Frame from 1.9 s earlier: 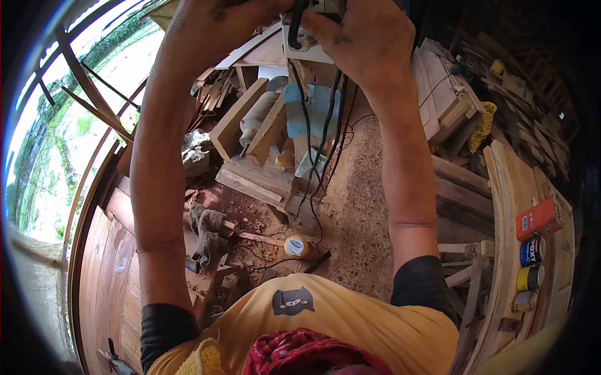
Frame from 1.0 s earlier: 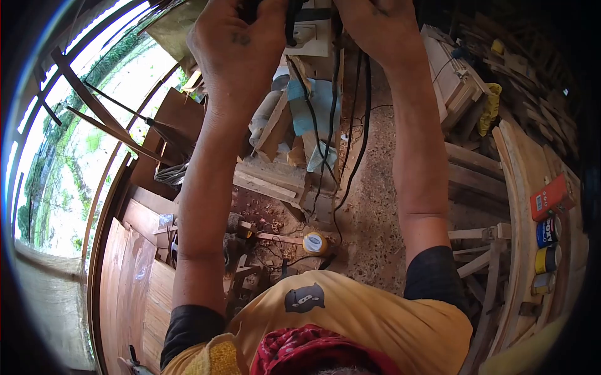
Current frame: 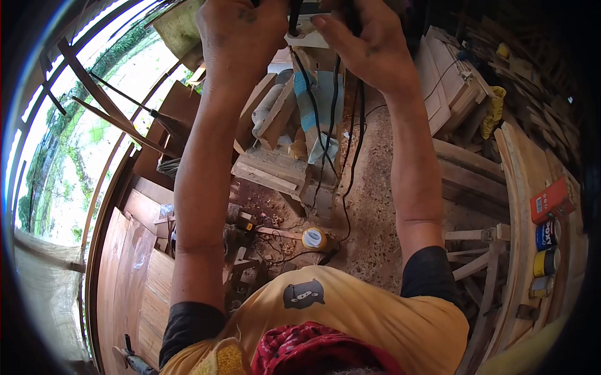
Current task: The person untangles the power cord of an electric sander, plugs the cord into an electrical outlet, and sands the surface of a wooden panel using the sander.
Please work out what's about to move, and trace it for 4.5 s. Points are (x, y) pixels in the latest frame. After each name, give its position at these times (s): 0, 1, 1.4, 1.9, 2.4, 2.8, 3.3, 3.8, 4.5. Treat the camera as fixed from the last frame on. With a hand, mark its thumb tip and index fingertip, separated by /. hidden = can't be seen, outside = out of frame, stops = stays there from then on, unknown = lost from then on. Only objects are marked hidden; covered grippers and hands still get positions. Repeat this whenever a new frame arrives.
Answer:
black power cord with plug: (362, 127) (349, 127) (350, 122) (388, 128) (356, 114) (331, 117) (308, 135) (317, 128) (253, 260)
left hand: outside/(280, 1) outside/(259, 1) outside/(260, 4) (272, 19)/(263, 26) (279, 37)/(276, 36) (281, 41)/(280, 30) (283, 52)/(305, 28) (268, 63)/(275, 28) (242, 308)/(235, 303)
right hand: (315, 19)/(330, 13) (288, 40)/(300, 27) (286, 41)/(302, 33) (325, 88)/(352, 57) (318, 114)/(344, 94) (318, 131)/(336, 127) (302, 149)/(318, 141) (289, 147)/(305, 130) (218, 289)/(220, 281)

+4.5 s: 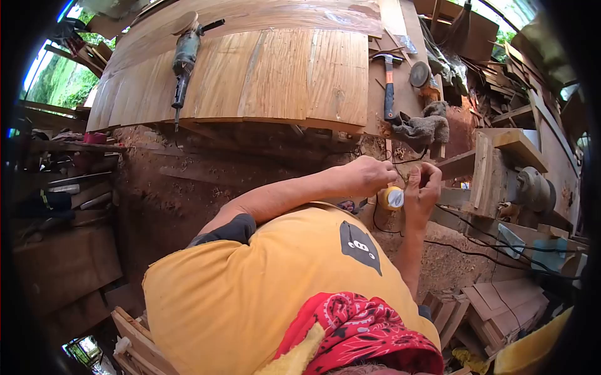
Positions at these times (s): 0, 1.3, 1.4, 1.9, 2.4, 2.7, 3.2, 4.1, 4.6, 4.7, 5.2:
green electric disc sander: (185, 56) (185, 56) (185, 56) (185, 48) (207, 59) (195, 60) (171, 25) (124, 4) (177, 66) (180, 69) (238, 66)
black power cord with plug: (406, 169) (255, 123) (252, 126) (362, 191) stops
left hand: (382, 188)/(388, 180) (220, 128)/(220, 131) (216, 129)/(214, 133) (174, 57)/(176, 54) (215, 20)/(215, 15) (212, 18)/(213, 18) outside (73, 79)/(83, 53) (136, 87)/(144, 85) (140, 88)/(147, 85) (201, 55)/(202, 53)
right hand: (415, 166)/(422, 166) (212, 107)/(219, 104) (206, 101)/(214, 99) (169, 76)/(175, 66) (185, 83)/(200, 90) (179, 79)/(183, 86) (164, 75)/(171, 73) (141, 42)/(133, 37) (180, 79)/(185, 67) (184, 94)/(196, 86) (216, 106)/(226, 101)

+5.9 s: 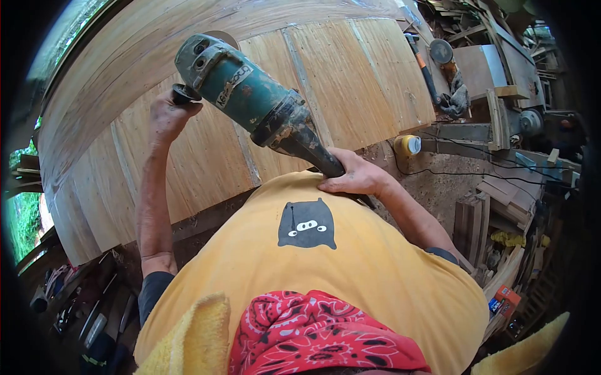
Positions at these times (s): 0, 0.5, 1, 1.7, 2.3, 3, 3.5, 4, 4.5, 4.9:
green electric disc sander: (255, 101) (232, 108) (332, 61) (358, 19) (246, 10) outside outside (186, 5) outside outside
left hand: (198, 106)/(194, 99) (188, 121)/(184, 116) (282, 53)/(273, 49) outside (194, 20)/(190, 19) outside (171, 8)/(172, 5) (139, 28)/(138, 26) outside outside
right hand: (323, 188)/(320, 167) (313, 173)/(314, 157) (380, 136)/(380, 124) (384, 89)/(384, 83) (306, 53)/(303, 44) (348, 27)/(348, 22) (260, 25)/(263, 20) (228, 19)/(234, 14) (352, 13)/(354, 10) (398, 23)/(399, 22)

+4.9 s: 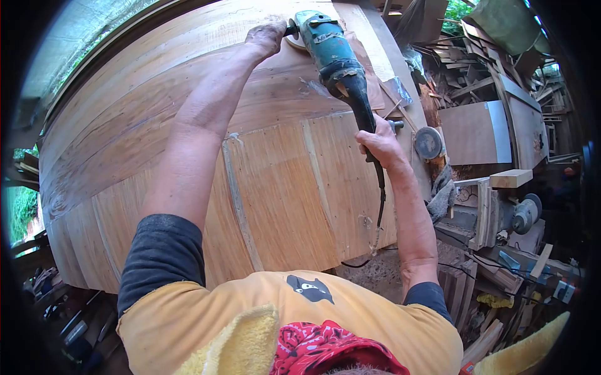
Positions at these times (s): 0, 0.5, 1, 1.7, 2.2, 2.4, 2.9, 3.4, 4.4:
green electric disc sander: (334, 56) (367, 93) (183, 137) (297, 131) (354, 141) (277, 144) (257, 156) (395, 108) (161, 158)
left hand: (274, 36)/(281, 30) (315, 58)/(322, 55) (141, 126)/(142, 122) (234, 97)/(239, 91) (297, 101)/(302, 96) (215, 115)/(217, 111) (195, 132)/(193, 128) (347, 65)/(355, 67) (125, 166)/(122, 160)
right hand: (357, 135)/(361, 130) (376, 186)/(377, 177) (225, 217)/(233, 208) (319, 227)/(325, 218) (358, 235)/(361, 226) (308, 239)/(312, 229) (296, 247)/(300, 232) (393, 189)/(394, 182) (212, 225)/(221, 212)

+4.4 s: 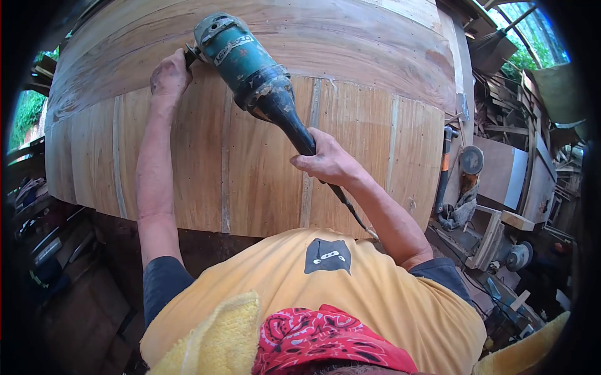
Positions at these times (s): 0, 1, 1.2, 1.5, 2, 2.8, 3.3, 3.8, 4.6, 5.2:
green electric disc sander: (248, 67) (379, 128) (300, 114) (276, 127) (453, 171) (267, 101) (243, 122) (326, 136) (168, 125) (244, 120)
left hand: (184, 65)/(182, 57) (325, 74)/(330, 71) (235, 81)/(234, 70) (219, 102)/(216, 91) (431, 113)/(436, 112) (208, 76)/(208, 68) (185, 99)/(187, 92) (280, 76)/(288, 72) (136, 100)/(137, 95) (214, 70)/(220, 67)
right hand: (295, 160)/(305, 149) (364, 228)/(366, 219) (318, 222)/(324, 213) (314, 228)/(320, 217) (416, 240)/(417, 236) (290, 207)/(296, 195) (273, 225)/(282, 215) (301, 233)/(306, 225) (184, 222)/(195, 213) (232, 227)/(242, 218)

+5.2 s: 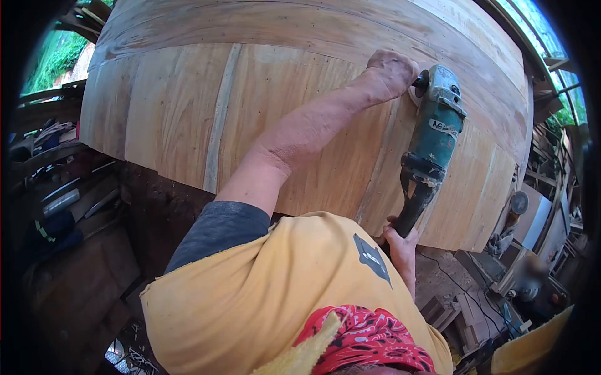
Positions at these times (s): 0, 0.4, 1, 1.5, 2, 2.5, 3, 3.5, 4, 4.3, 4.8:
green electric disc sander: (435, 139) (244, 55) (357, 44) (408, 54) (224, 14) (367, 58) (286, 57) (260, 89) (330, 111) (207, 77) (352, 122)
left hand: (404, 75)/(407, 74) (197, 49)/(197, 46) (299, 12)/(300, 8) (372, 8)/(380, 8) (187, 14)/(190, 11) (323, 16)/(329, 12) (241, 29)/(244, 23) (212, 63)/(212, 57) (293, 50)/(300, 46) (171, 62)/(172, 56) (309, 61)/(312, 55)
right hand: (388, 228)/(391, 221) (270, 159)/(280, 148) (354, 156)/(363, 150) (365, 146)/(373, 139) (236, 96)/(248, 91) (334, 166)/(344, 157) (281, 166)/(291, 156) (267, 197)/(278, 189) (296, 214)/(306, 207) (221, 171)/(234, 165) (318, 221)/(326, 216)

